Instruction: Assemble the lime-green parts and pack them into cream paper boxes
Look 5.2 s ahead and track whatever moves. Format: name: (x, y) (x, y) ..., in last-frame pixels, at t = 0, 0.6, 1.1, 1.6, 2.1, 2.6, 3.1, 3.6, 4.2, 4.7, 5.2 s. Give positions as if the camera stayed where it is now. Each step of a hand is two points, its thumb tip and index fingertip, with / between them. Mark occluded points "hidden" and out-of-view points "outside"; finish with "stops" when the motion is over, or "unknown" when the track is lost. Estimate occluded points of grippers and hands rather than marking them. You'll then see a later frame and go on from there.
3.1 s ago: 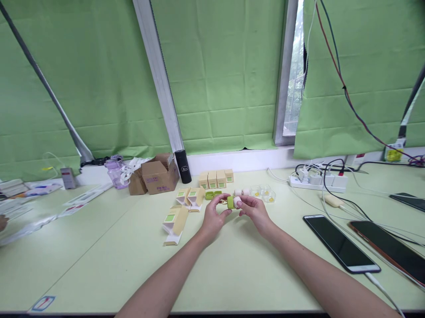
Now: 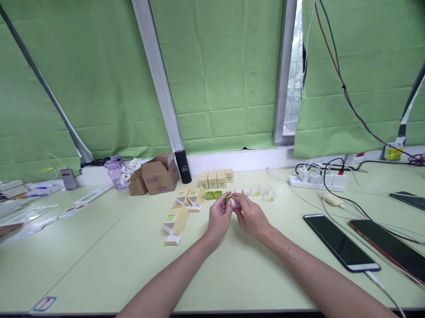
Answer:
left hand: (233, 200)/(232, 192) (233, 202)/(232, 194) (237, 204)/(234, 196) (237, 204)/(234, 195) (237, 204)/(234, 195) (237, 204)/(234, 195) (236, 205)/(232, 194) (227, 198)/(225, 193) (228, 206)/(228, 195) (231, 209)/(234, 198) (229, 203)/(226, 196)
right hand: (236, 207)/(229, 198) (236, 207)/(230, 198) (238, 208)/(229, 201) (237, 207)/(229, 201) (238, 207)/(229, 200) (238, 208)/(229, 201) (238, 210)/(233, 195) (237, 203)/(238, 194) (240, 195)/(238, 197) (241, 194)/(237, 203) (264, 195)/(276, 185)

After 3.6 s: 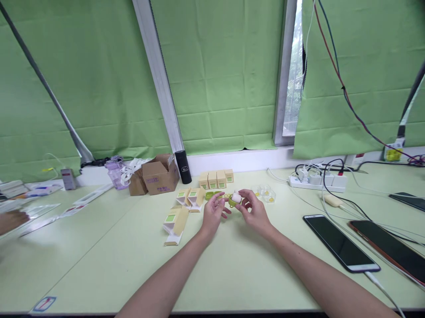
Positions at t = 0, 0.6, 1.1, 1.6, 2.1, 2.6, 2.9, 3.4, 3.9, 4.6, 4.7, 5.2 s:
lime-green plastic cap: (232, 201) (235, 200) (234, 204) (229, 199) (226, 196) (221, 194) (220, 195) (222, 196) (223, 197) (227, 198) (227, 198) (229, 201)
small white plastic insert: (236, 198) (238, 196) hidden hidden hidden (225, 196) (224, 197) (227, 199) (227, 200) (229, 203) (229, 203) hidden
clear plastic cup with yellow piece: (270, 197) (270, 197) (270, 197) (270, 197) (266, 196) (241, 196) (240, 197) (237, 203) (234, 205) (231, 206) stops
left hand: (227, 198)/(225, 193) (228, 207)/(229, 195) (232, 209)/(234, 199) (229, 203)/(226, 197) (228, 200)/(223, 195) (221, 194)/(221, 195) (221, 194)/(221, 196) (224, 195)/(224, 198) (224, 195)/(224, 198) (228, 199)/(227, 201) (228, 200)/(227, 201) (231, 203)/(229, 201)
right hand: (237, 204)/(238, 194) (240, 195)/(238, 198) (241, 194)/(237, 204) (264, 195)/(276, 185) (265, 198)/(270, 189) (244, 196)/(242, 195) (240, 199)/(239, 191) (233, 209)/(238, 197) (235, 205)/(237, 198) (236, 207)/(236, 197) (236, 208)/(236, 197) (232, 212)/(235, 198)

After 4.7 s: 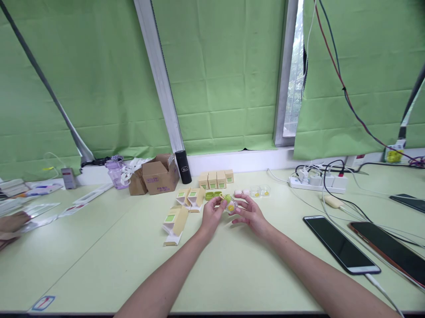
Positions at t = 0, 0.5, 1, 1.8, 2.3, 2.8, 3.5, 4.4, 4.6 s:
lime-green plastic cap: (226, 199) (229, 201) (232, 200) (234, 200) (237, 197) (233, 201) (231, 206) (231, 212) (231, 211)
clear plastic cup with yellow piece: (231, 207) (231, 209) (233, 207) (237, 204) (240, 201) (238, 199) (232, 211) (232, 218) (231, 218)
left hand: (228, 200)/(227, 201) (231, 203)/(228, 202) (231, 205)/(228, 197) (225, 200)/(225, 195) (225, 199)/(225, 197) (232, 208)/(228, 197) (232, 214)/(232, 201) (231, 219)/(231, 204) (223, 206)/(224, 197)
right hand: (236, 208)/(236, 198) (232, 212)/(235, 198) (234, 207)/(237, 195) (243, 199)/(239, 195) (245, 197)/(242, 195) (237, 205)/(244, 191) (241, 210)/(242, 195) (245, 207)/(244, 197) (249, 206)/(248, 197)

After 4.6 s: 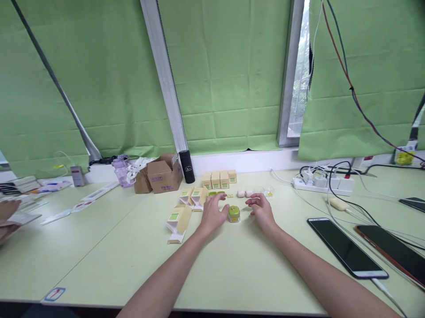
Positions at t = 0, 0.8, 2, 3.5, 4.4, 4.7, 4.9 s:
cream paper box with green label: (179, 222) (183, 221) (239, 193) (229, 193) (235, 198) stops
left hand: (226, 206)/(226, 196) (183, 217)/(182, 203) (228, 204)/(228, 186) (225, 197)/(220, 185) (230, 205)/(228, 192) stops
right hand: (252, 207)/(251, 197) (247, 202)/(248, 198) (241, 201)/(245, 191) (244, 207)/(240, 193) stops

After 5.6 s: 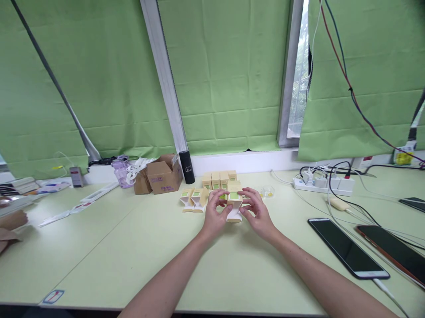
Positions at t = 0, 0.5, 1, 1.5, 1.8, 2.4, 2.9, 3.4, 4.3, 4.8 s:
cream paper box with green label: (234, 199) (238, 199) (236, 198) (234, 196) (234, 196) (233, 195) (233, 194) (233, 193) (220, 193) (218, 197)
left hand: (233, 204)/(230, 194) (233, 207)/(233, 192) (238, 212)/(232, 191) (233, 207)/(228, 193) (233, 206)/(228, 194) (232, 205)/(227, 196) (233, 204)/(228, 196) (232, 202)/(228, 195) (227, 200)/(217, 188) (219, 205)/(213, 195)
right hand: (240, 207)/(239, 194) (242, 202)/(241, 192) (241, 203)/(241, 193) (242, 205)/(238, 196) (242, 206)/(238, 196) (240, 209)/(238, 198) (239, 208)/(237, 198) (239, 206)/(236, 200) (236, 219)/(228, 201) (241, 219)/(233, 206)

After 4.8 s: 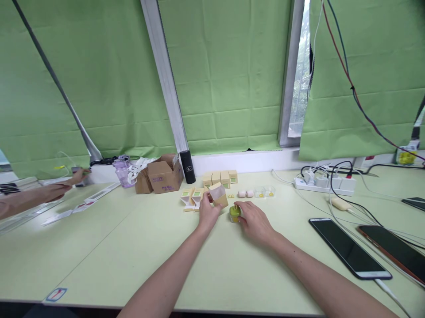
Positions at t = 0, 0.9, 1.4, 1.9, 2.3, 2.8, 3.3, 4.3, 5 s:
lime-green plastic cap: (234, 211) (244, 206) (244, 206) (250, 199) (249, 188) (242, 194) (240, 202) (235, 210) (236, 213)
clear plastic cup with yellow piece: (235, 218) (244, 212) (244, 212) (247, 205) (246, 193) (240, 201) (238, 209) hidden hidden
cream paper box with green label: (218, 197) (230, 211) (229, 212) (231, 213) (236, 217) stops
left hand: (220, 205)/(214, 195) (224, 199)/(222, 200) (224, 199)/(223, 198) (223, 205)/(226, 196) (229, 208)/(231, 199) (230, 207)/(231, 199) (226, 208)/(232, 199) stops
right hand: (242, 218)/(234, 205) (248, 209)/(245, 203) (248, 211)/(245, 205) (251, 204)/(249, 197) (251, 193)/(254, 185) (245, 201)/(245, 188) (244, 207)/(241, 196) (240, 208)/(236, 209) (239, 208)/(236, 211)

